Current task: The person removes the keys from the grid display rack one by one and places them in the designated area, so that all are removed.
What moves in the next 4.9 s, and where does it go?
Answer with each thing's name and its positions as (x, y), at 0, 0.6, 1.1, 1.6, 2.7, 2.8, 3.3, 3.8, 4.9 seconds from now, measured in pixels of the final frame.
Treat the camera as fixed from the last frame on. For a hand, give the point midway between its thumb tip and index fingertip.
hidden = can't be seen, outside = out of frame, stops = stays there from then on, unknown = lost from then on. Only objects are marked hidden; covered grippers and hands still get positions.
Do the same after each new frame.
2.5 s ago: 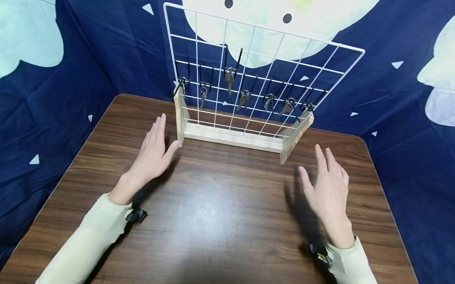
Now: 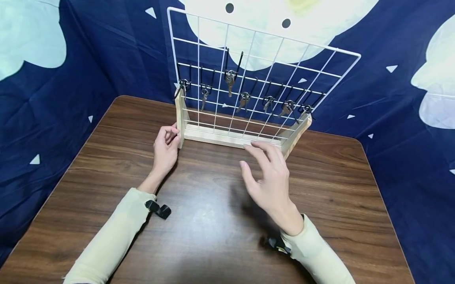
right hand: (237, 153) (211, 144) (194, 136) (183, 125) (181, 106) (181, 105) (178, 102) (177, 100) (172, 100)

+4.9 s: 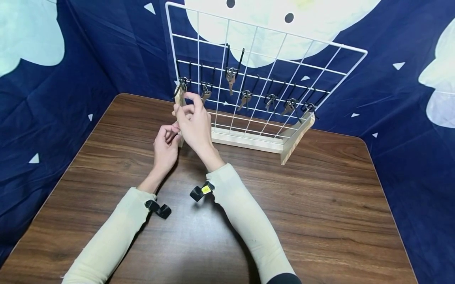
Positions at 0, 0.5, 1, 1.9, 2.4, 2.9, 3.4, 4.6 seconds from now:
silver key on a ring: (183, 88) (182, 91) (181, 93) (178, 100) (173, 106) (174, 109) (172, 112) (180, 142)
right hand: (172, 98) (169, 99) (169, 100) (167, 105) (164, 108) (164, 111) (164, 113) (173, 140)

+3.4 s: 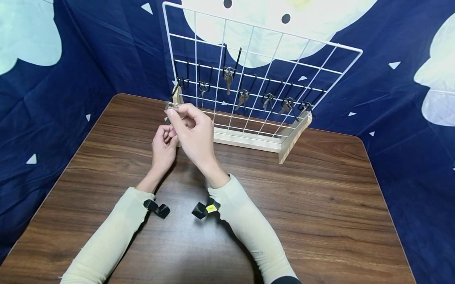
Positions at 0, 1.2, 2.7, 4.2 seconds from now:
silver key on a ring: (170, 111) (178, 141) (197, 157) (194, 165)
right hand: (162, 112) (171, 140) (188, 152) (186, 160)

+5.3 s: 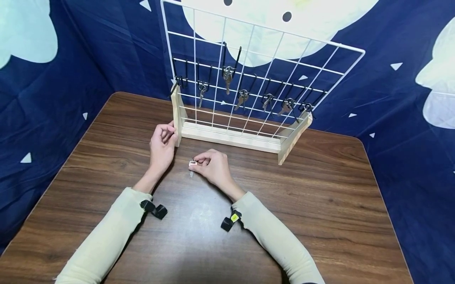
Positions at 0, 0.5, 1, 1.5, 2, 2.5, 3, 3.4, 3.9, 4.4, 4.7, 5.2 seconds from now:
silver key on a ring: (202, 92) (202, 92) (202, 92) (202, 92) (202, 92) (202, 92) (202, 92) (202, 92) (202, 92) (202, 93) (200, 94) (197, 102)
right hand: (184, 164) (183, 165) (185, 164) (185, 162) (186, 158) (186, 152) (187, 136) (192, 121) (191, 106) (191, 99) (190, 101) (188, 105)

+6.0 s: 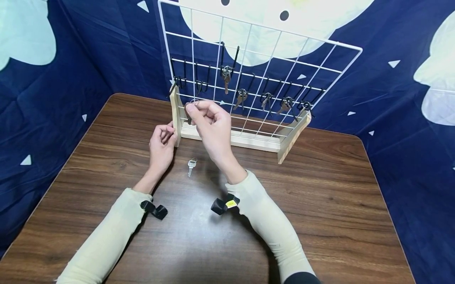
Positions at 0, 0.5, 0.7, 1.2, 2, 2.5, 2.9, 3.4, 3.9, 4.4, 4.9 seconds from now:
silver key on a ring: (190, 111) (197, 117) (201, 125) (212, 137) (211, 152) (210, 157) (208, 159) (208, 160) (207, 162) (207, 164) (205, 167)
right hand: (183, 108) (189, 115) (194, 122) (204, 135) (205, 147) (204, 153) (204, 153) (203, 154) (203, 156) (201, 159) (200, 162)

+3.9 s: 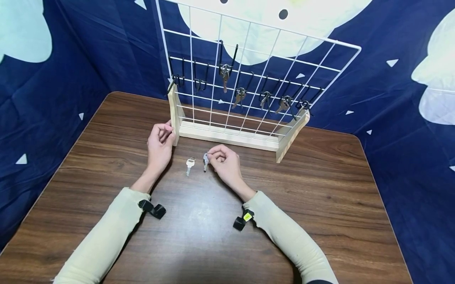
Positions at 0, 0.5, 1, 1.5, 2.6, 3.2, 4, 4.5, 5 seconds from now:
right hand: (201, 155) (200, 158) (199, 162) (197, 166) (196, 167) (197, 164) (203, 148) (202, 137) (208, 115)

